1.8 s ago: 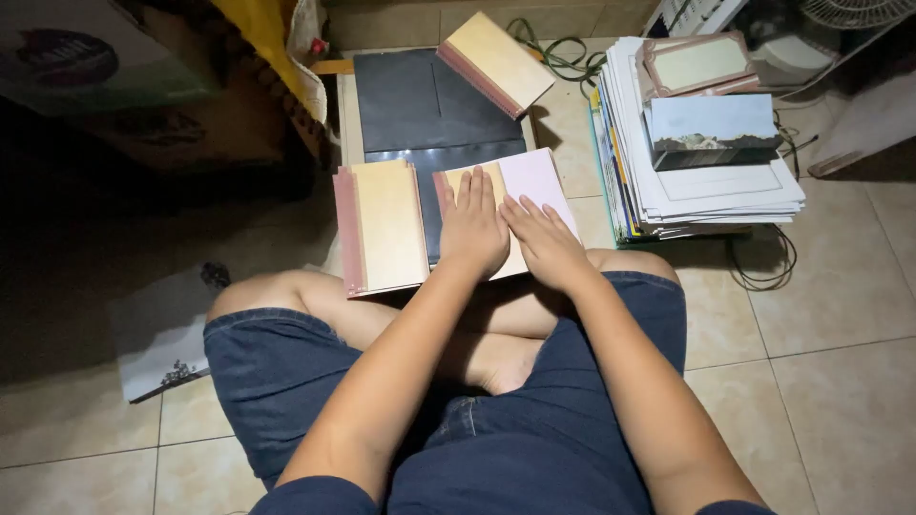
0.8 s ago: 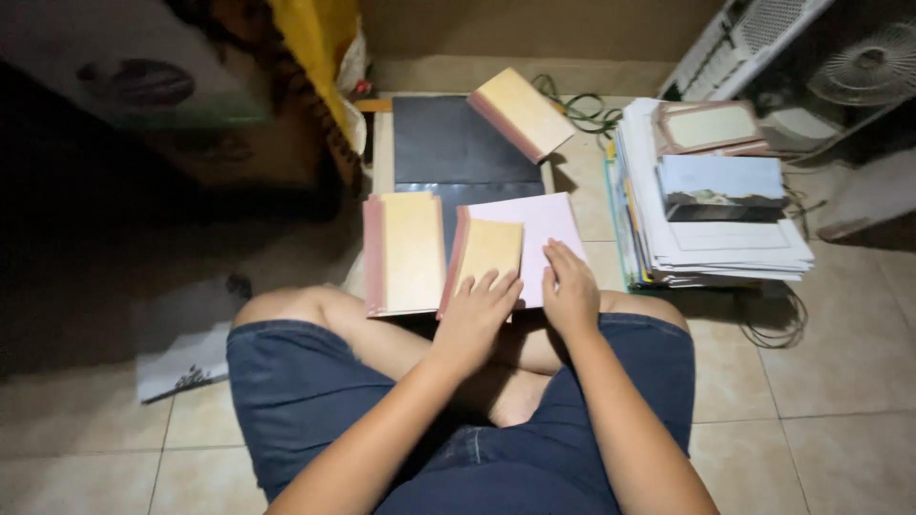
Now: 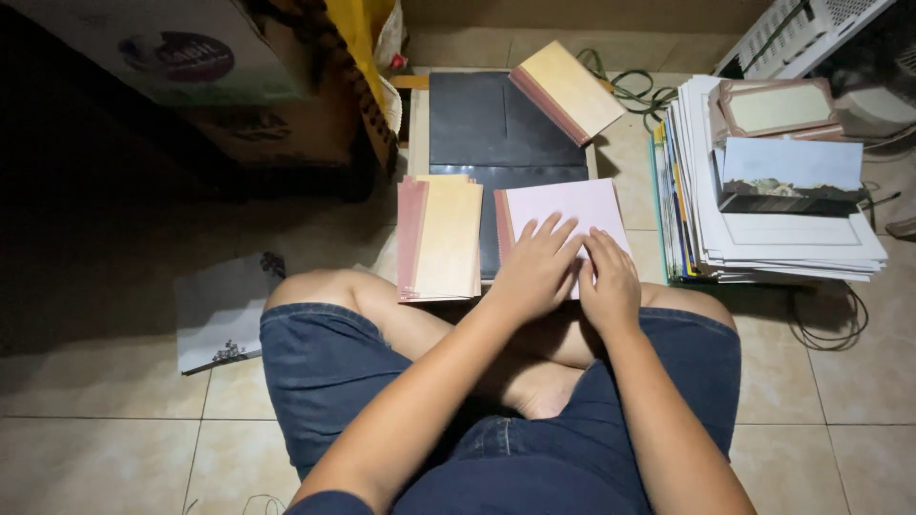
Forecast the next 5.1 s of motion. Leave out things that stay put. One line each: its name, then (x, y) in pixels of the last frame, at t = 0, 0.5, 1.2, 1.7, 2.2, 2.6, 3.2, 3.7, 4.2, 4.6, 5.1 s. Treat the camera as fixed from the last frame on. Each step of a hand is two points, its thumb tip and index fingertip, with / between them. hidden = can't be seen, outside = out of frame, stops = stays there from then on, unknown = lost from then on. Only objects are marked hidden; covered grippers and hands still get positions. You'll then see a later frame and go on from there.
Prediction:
yellow card with maroon border: (561, 239) (555, 240) (559, 236) (562, 235) (542, 236) (536, 237) (532, 237) stops
left hand: (572, 266)/(584, 234) (568, 252)/(561, 216) (577, 235)/(559, 210) (571, 219)/(566, 207) (545, 217)/(535, 184) (565, 225)/(557, 203) (559, 234)/(564, 205) (561, 237)/(559, 203) (559, 239)/(555, 203) (554, 238)/(553, 200) (552, 224)/(553, 189)
right hand: (586, 262)/(585, 238) (586, 264)/(592, 238) (599, 263)/(596, 233) (599, 274)/(589, 235) (569, 261)/(575, 225) (581, 261)/(572, 227) (581, 267)/(568, 227) (581, 269)/(566, 228) (570, 252)/(563, 220) (572, 269)/(566, 236) (572, 265)/(566, 235)

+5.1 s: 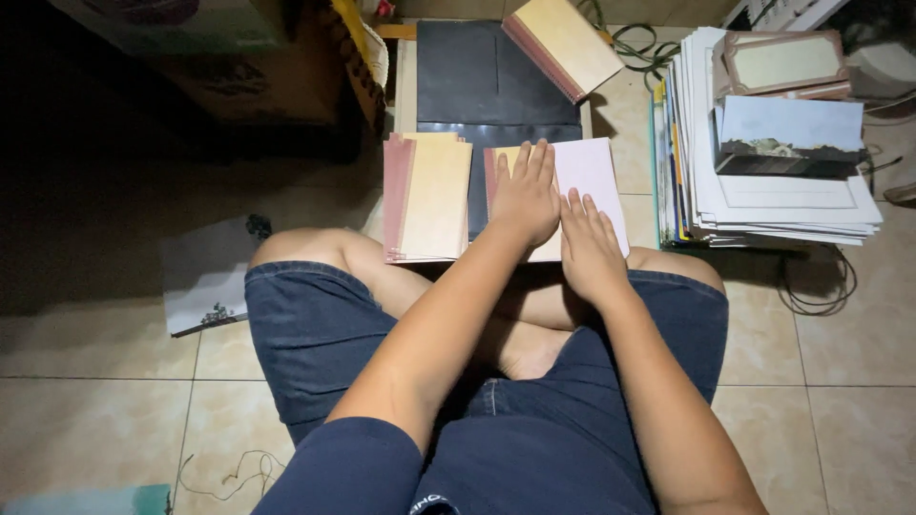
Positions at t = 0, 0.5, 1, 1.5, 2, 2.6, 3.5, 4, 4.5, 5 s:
yellow card with maroon border: (521, 202) (518, 213) (522, 210) (518, 204) (523, 200) (521, 220) (426, 193) stops
stack of pale pink unfolded sheets: (563, 200) (563, 200) (563, 200) (563, 200) (563, 200) (563, 200) (563, 200) (563, 200) (555, 197) (607, 173)
left hand: (548, 189)/(550, 151) (543, 189)/(544, 154) (553, 200)/(552, 168) (545, 191)/(538, 153) (553, 191)/(555, 154) (532, 277)/(550, 230) (462, 236)/(459, 204) (545, 228)/(527, 189) (544, 208)/(524, 174) (547, 170)/(540, 149)
right hand: (568, 232)/(563, 200) (567, 246)/(560, 211) (569, 223)/(563, 190) (553, 171)/(540, 140) (573, 235)/(561, 198) (569, 192)/(560, 164) (711, 335)/(714, 336) (718, 327)/(715, 335) (621, 193)/(614, 193) (653, 200)/(666, 183)

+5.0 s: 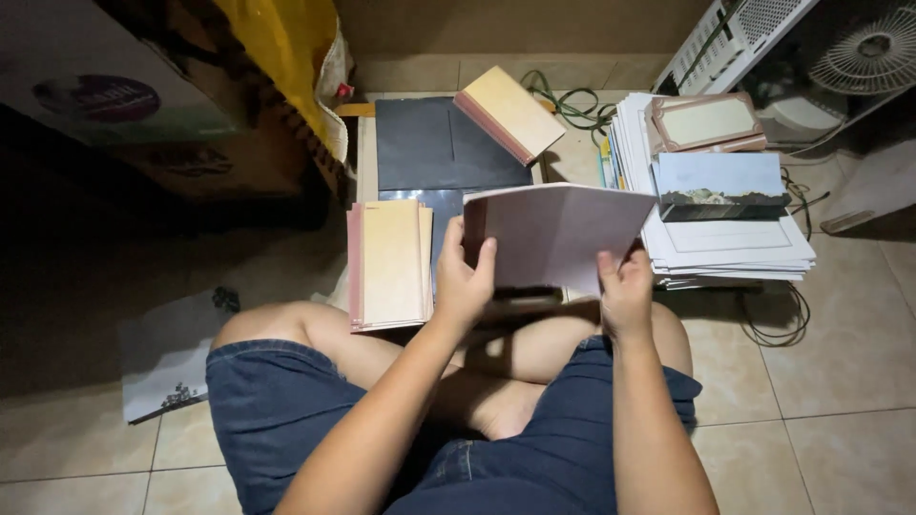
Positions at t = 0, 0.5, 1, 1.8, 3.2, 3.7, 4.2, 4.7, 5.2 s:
yellow card with maroon border: hidden hidden hidden (528, 262) (489, 266) stops
stack of pale pink unfolded sheets: (551, 240) (549, 251) (531, 255) (524, 265) stops
left hand: (493, 243)/(485, 224) (495, 265)/(483, 246) (494, 265)/(476, 247) (533, 270)/(524, 237) (515, 265)/(514, 231) (510, 256)/(509, 221) stops
right hand: (598, 260)/(607, 244) (575, 274)/(577, 250) (575, 271)/(578, 258) (579, 269)/(587, 240) (536, 286)/(520, 254) (535, 307)/(522, 270) (529, 274)/(520, 241) (523, 241)/(519, 209) (530, 271)/(515, 240)

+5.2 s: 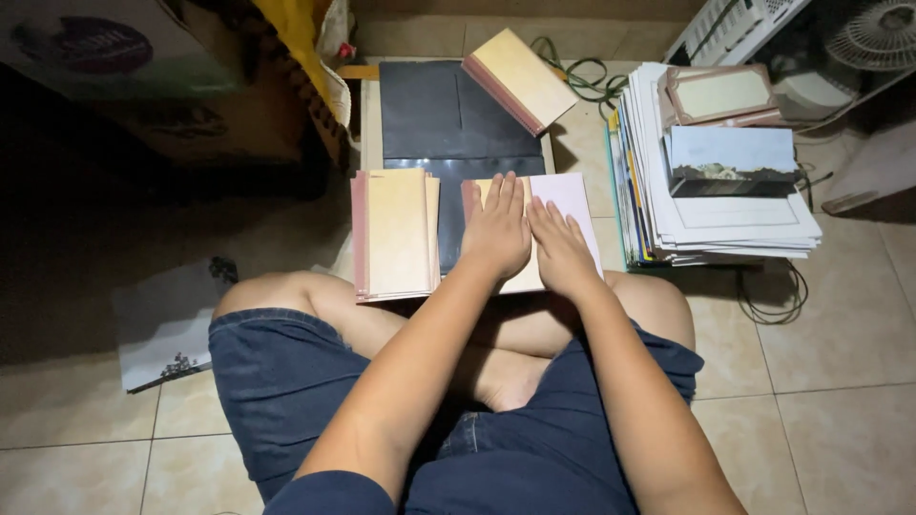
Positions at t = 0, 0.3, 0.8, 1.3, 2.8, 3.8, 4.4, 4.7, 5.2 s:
right hand: (544, 238)/(529, 206) (541, 236)/(525, 201) (535, 229)/(532, 194) (538, 245)/(533, 212) (545, 253)/(539, 220) (539, 215)/(524, 184) (537, 216)/(529, 183) (546, 274)/(541, 239) (541, 251)/(532, 217)

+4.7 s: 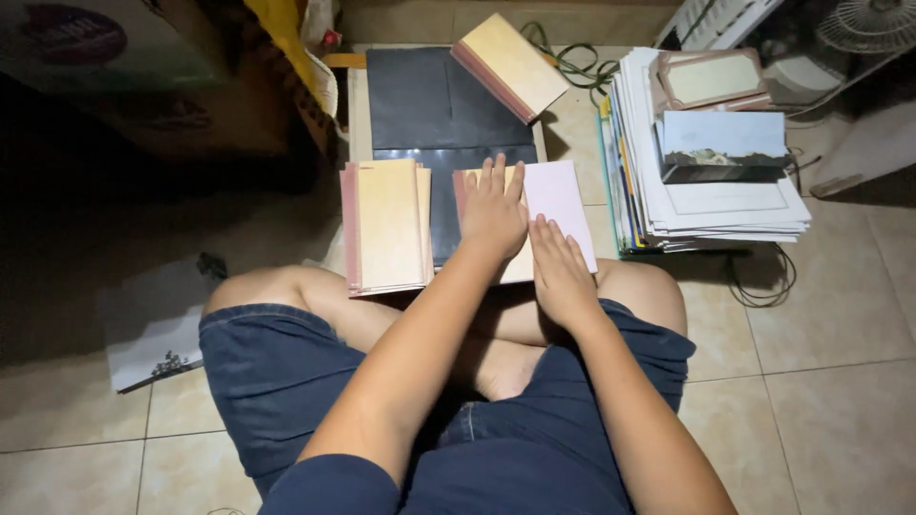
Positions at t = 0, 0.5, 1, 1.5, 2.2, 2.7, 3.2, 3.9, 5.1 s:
yellow card with maroon border: (492, 225) (492, 218) (496, 218) (492, 237) (387, 216) stops
yellow card with maroon border: hidden hidden hidden (531, 210) (531, 210) (529, 213) (537, 208) (518, 207) (493, 217)
left hand: (518, 204)/(517, 165) (514, 206)/(511, 171) (517, 207)/(512, 170) (502, 304)/(531, 250) (462, 269)/(458, 220) (525, 222)/(511, 184) (535, 218)/(533, 196) (523, 200)/(525, 191) (514, 208)/(517, 174)
right hand: (538, 258)/(533, 223) (534, 235)/(525, 201) (535, 212)/(518, 181) (563, 239)/(544, 213) (553, 239)/(543, 215) (588, 228)/(598, 215) (583, 230)/(584, 205) (522, 266)/(518, 227) (540, 232)/(528, 195)

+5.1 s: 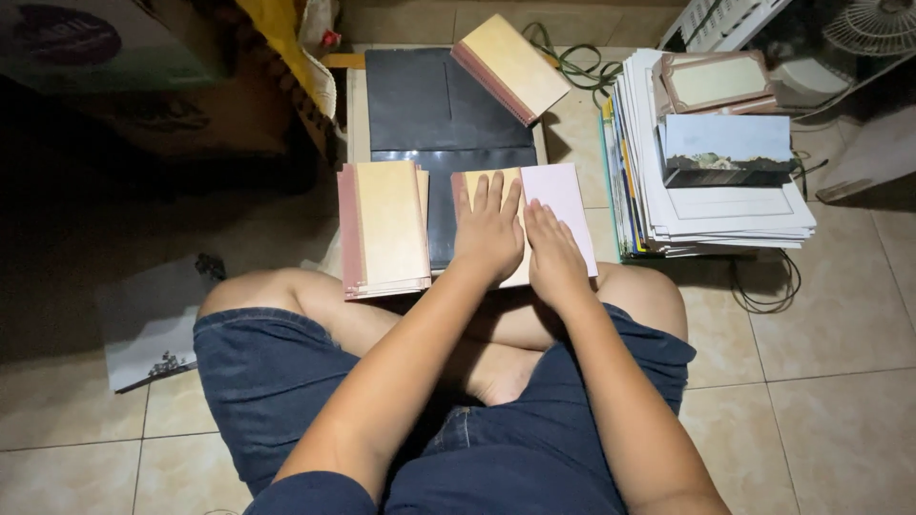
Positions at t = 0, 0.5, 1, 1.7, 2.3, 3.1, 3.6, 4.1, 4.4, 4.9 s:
left hand: (513, 220)/(516, 186) (513, 209)/(515, 176) (509, 207)/(502, 173) (515, 209)/(510, 174) (515, 202)/(516, 172) (517, 218)/(517, 183) (515, 219)/(510, 183) (513, 221)/(509, 184) (511, 222)/(508, 185) (525, 236)/(530, 204)
right hand: (540, 243)/(527, 206) (536, 237)/(525, 200) (538, 243)/(523, 209) (538, 248)/(530, 215) (541, 269)/(525, 236) (536, 236)/(527, 202) (537, 228)/(528, 197) (546, 264)/(529, 229) (531, 207)/(517, 178) (547, 260)/(534, 228)

